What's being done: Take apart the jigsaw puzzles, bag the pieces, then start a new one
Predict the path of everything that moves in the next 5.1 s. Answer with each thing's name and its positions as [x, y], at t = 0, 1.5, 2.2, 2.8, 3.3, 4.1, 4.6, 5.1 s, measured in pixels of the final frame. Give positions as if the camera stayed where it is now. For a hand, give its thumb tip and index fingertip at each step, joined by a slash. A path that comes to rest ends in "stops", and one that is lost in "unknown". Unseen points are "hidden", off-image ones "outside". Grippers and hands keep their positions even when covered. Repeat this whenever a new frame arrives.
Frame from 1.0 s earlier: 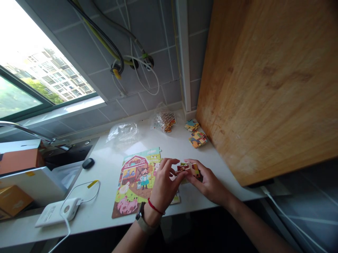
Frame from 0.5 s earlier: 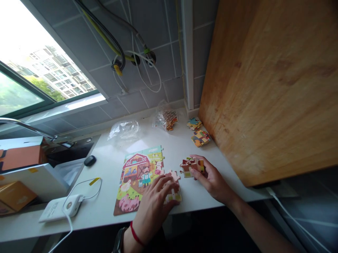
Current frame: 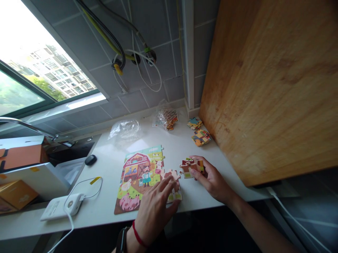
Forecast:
pink and brown jigsaw pieces: [174, 187] [172, 179] [173, 179] [172, 180] [172, 180] [173, 175] hidden hidden
left hand: [176, 198]/[179, 184] [166, 186]/[173, 183] [172, 185]/[176, 174] [171, 184]/[175, 175] [171, 189]/[176, 170] [177, 177]/[175, 163] [189, 171]/[178, 149] [163, 209]/[162, 172]

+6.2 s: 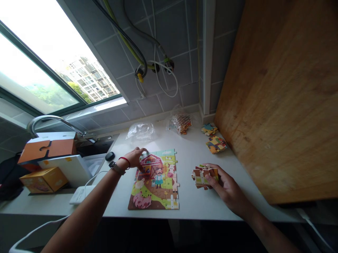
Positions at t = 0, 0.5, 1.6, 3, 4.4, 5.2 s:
red barn and sky jigsaw pieces: [144, 155] [142, 156] [139, 153] [138, 162] [140, 172] [136, 187]
left hand: [143, 171]/[147, 152] [143, 170]/[142, 155] [139, 153]/[138, 154] [141, 165]/[138, 162] [140, 179]/[141, 170] [136, 191]/[138, 182]

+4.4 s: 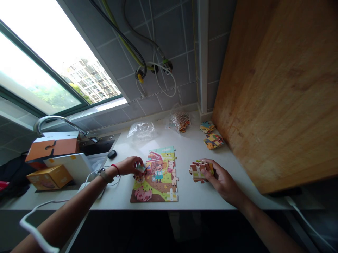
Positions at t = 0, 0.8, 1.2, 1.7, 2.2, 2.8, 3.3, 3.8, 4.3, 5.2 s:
red barn and sky jigsaw pieces: [141, 169] [137, 182] [135, 180] [135, 193] [133, 189] [147, 165] [150, 156] [151, 153] [154, 154] [157, 152]
left hand: [141, 175]/[142, 166] [137, 186]/[139, 178] [136, 182]/[137, 171] [133, 199]/[138, 189] [134, 194]/[134, 185] [148, 169]/[148, 161] [151, 159]/[152, 151] [150, 157]/[152, 147] [150, 157]/[151, 150] [158, 155]/[157, 151]

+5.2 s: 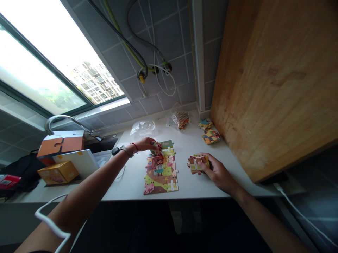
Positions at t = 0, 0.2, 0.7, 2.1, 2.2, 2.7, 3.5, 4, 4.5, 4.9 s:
stack of jigsaw pieces: [199, 164] [199, 163] [200, 161] [199, 159] [200, 157] [198, 158] [198, 163] [192, 158] [194, 163] [195, 156]
red barn and sky jigsaw pieces: [158, 148] [157, 147] [170, 156] hidden hidden hidden hidden hidden hidden hidden
left hand: [159, 150]/[158, 147] [158, 150]/[157, 148] [166, 159]/[168, 156] [194, 162]/[191, 147] [195, 161]/[192, 145] [196, 165]/[196, 141] [197, 171]/[199, 150] [199, 170]/[195, 145] [197, 168]/[194, 154] [195, 167]/[193, 145]
right hand: [199, 161]/[196, 156] [199, 161]/[196, 155] [200, 158]/[198, 154] [202, 158]/[199, 150] [202, 157]/[201, 148] [199, 163]/[199, 148] [195, 167]/[196, 150] [191, 150]/[192, 144] [186, 173]/[192, 150] [190, 161]/[193, 148]

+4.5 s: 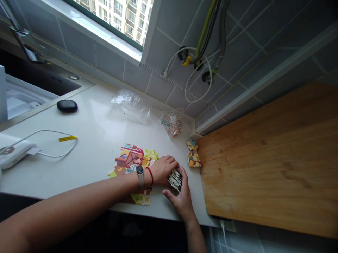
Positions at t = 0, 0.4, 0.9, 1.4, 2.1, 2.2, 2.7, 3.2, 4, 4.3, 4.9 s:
stack of jigsaw pieces: [175, 180] [178, 174] [179, 174] [176, 177] [178, 173] [178, 173] [178, 173] [177, 173] [163, 132] [152, 107] [145, 103]
clear plastic bag: [131, 107] [131, 107] [131, 107] [131, 107] [131, 107] [131, 107] [131, 107] [131, 107] [131, 107] [131, 107] [125, 99]
left hand: [174, 185]/[177, 170] [172, 183]/[182, 162] [171, 184]/[185, 157] [178, 197]/[187, 157] [176, 182]/[179, 168] [176, 180]/[178, 167] [177, 183]/[181, 160] [164, 152]/[166, 145] [136, 130]/[138, 128] [135, 125]/[137, 124] [139, 130]/[140, 115]
right hand: [165, 188]/[179, 167] [173, 177]/[179, 163] [171, 178]/[181, 162] [170, 179]/[175, 166] [171, 177]/[180, 163] [171, 177]/[179, 163] [171, 177]/[180, 162] [172, 176]/[179, 163] [167, 132]/[168, 128] [156, 104]/[156, 105] [149, 97]/[151, 100]

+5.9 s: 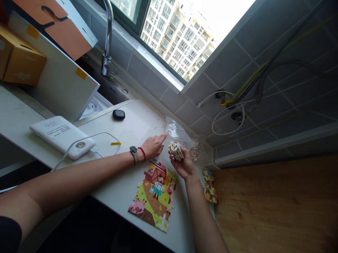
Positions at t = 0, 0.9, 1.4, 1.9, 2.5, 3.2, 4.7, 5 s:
stack of jigsaw pieces: [176, 151] [175, 137] [175, 135] stops
clear plastic bag: [177, 133] [175, 134] [174, 135] [173, 137] stops
yellow-green jigsaw piece: [172, 176] [172, 176] [172, 176] [172, 176] [172, 176] [174, 171] [180, 166] [179, 168]
left hand: [162, 146]/[169, 133] [163, 151]/[168, 145] [162, 153]/[165, 149] [164, 150]/[167, 149] [165, 166]/[165, 165] [163, 172]/[162, 166] [179, 170]/[173, 168] [179, 169]/[174, 167]
right hand: [178, 146]/[173, 142] [177, 130]/[175, 134] [170, 128]/[170, 132] [172, 142]/[176, 136] [170, 185]/[175, 173] [176, 169]/[178, 169] [187, 164]/[183, 166] [188, 164]/[181, 164]

